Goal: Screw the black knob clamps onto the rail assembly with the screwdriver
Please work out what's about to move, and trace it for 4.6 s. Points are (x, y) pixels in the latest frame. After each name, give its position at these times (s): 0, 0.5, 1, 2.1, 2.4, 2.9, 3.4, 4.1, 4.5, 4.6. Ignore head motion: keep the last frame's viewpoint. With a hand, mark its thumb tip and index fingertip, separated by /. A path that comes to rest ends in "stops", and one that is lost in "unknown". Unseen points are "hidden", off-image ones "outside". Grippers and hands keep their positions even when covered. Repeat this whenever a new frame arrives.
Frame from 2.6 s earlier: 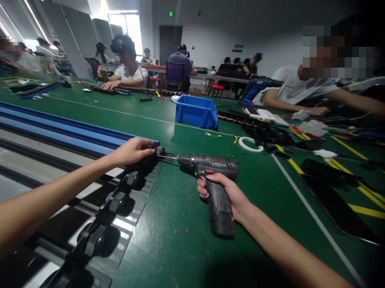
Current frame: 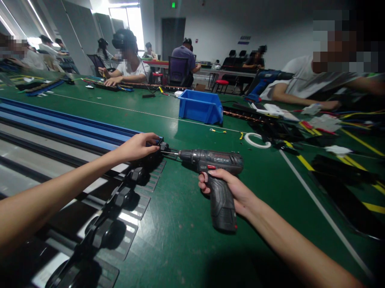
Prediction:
black cordless screwdriver: (218, 174) (219, 175) (228, 172) (209, 166) (213, 164) stops
blue and silver rail assembly with knobs: (63, 157) (63, 157) (63, 157) (63, 157) (63, 157) (56, 157) (51, 159) (45, 159) (40, 159) (39, 159)
left hand: (160, 149)/(162, 141) (158, 150)/(163, 139) (158, 150)/(163, 139) (144, 138)/(138, 145) (144, 138)/(139, 145) (144, 138)/(140, 145) (144, 139)/(140, 145) (144, 138)/(140, 145) (140, 137)/(137, 143) (140, 137)/(137, 142)
right hand: (208, 172)/(205, 176) (209, 173)/(204, 176) (223, 164)/(215, 160) (208, 168)/(217, 191) (183, 157)/(185, 157) (160, 150)/(162, 151) (159, 150)/(163, 150) (158, 149)/(162, 148) (155, 149)/(158, 147) (155, 149)/(157, 147)

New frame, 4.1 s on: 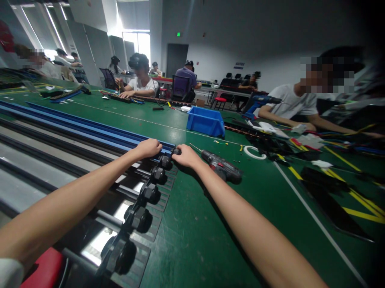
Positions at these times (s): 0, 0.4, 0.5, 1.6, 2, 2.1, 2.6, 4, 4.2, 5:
black knob clamp: (122, 256) (122, 256) (122, 256) (122, 256) (122, 256) (122, 256) hidden hidden hidden (181, 174)
blue and silver rail assembly with knobs: (75, 158) (73, 158) (73, 158) (73, 157) (65, 157) (64, 158) (61, 158) (81, 158) stops
right hand: (173, 155)/(176, 154) (171, 155)/(173, 153) (170, 155)/(172, 153) (168, 155)/(170, 153) (177, 147)/(175, 139) (172, 152)/(167, 145) outside/(74, 262) outside/(69, 268) (114, 251)/(110, 213) (181, 182)/(182, 171)

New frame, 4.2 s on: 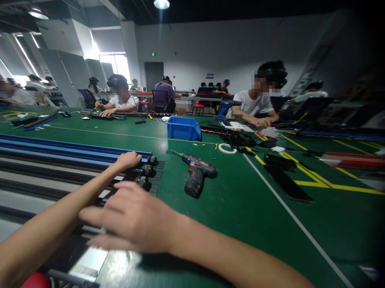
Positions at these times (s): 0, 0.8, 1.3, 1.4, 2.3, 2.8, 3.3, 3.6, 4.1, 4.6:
black knob clamp: hidden (163, 179) (165, 180) (166, 180) (216, 152) (214, 155) (227, 144) (218, 139) (224, 165) hidden
right hand: (94, 244)/(90, 217) (162, 185)/(162, 176) (168, 183)/(166, 179) (167, 182)/(166, 178) (212, 152)/(218, 151) (211, 158)/(216, 155) (222, 140)/(227, 139) (216, 139)/(221, 134) (218, 167)/(217, 162) (196, 154)/(195, 152)

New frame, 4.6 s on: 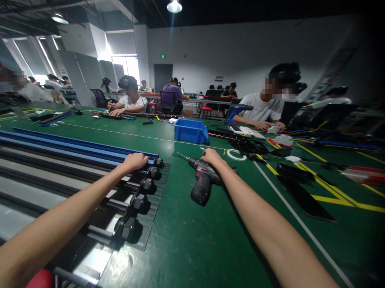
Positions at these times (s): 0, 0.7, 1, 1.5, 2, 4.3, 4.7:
right hand: (203, 158)/(203, 157) (218, 159)/(218, 159) (193, 154)/(192, 153) (162, 165)/(163, 160) (157, 165)/(158, 163) stops

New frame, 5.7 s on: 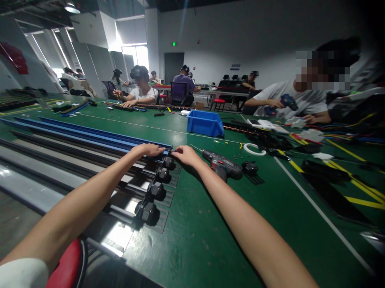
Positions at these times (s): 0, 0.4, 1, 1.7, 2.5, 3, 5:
long silver rail with black edge: (30, 192) (30, 192) (30, 192) (30, 192) (30, 192) (30, 192) (27, 228)
right hand: (173, 154)/(175, 153) (173, 153)/(174, 153) (174, 153)/(175, 153) (173, 154)/(174, 153) (173, 154)/(175, 153) (173, 154)/(174, 153) (78, 286)/(94, 258)

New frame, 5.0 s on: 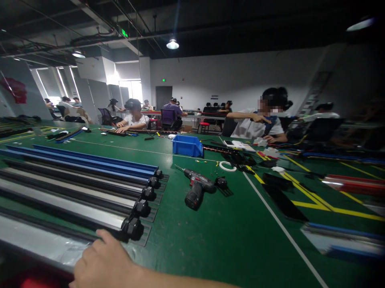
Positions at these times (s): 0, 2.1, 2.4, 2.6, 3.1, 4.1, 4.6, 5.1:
long silver rail with black edge: (33, 240) (118, 154) (116, 155) (116, 156) (115, 155) (113, 155) (115, 154) (112, 155)
right hand: outside/(83, 270) (162, 169)/(165, 169) (165, 167)/(167, 167) (166, 168)/(170, 170) (164, 168)/(167, 172) (164, 169)/(163, 169) stops

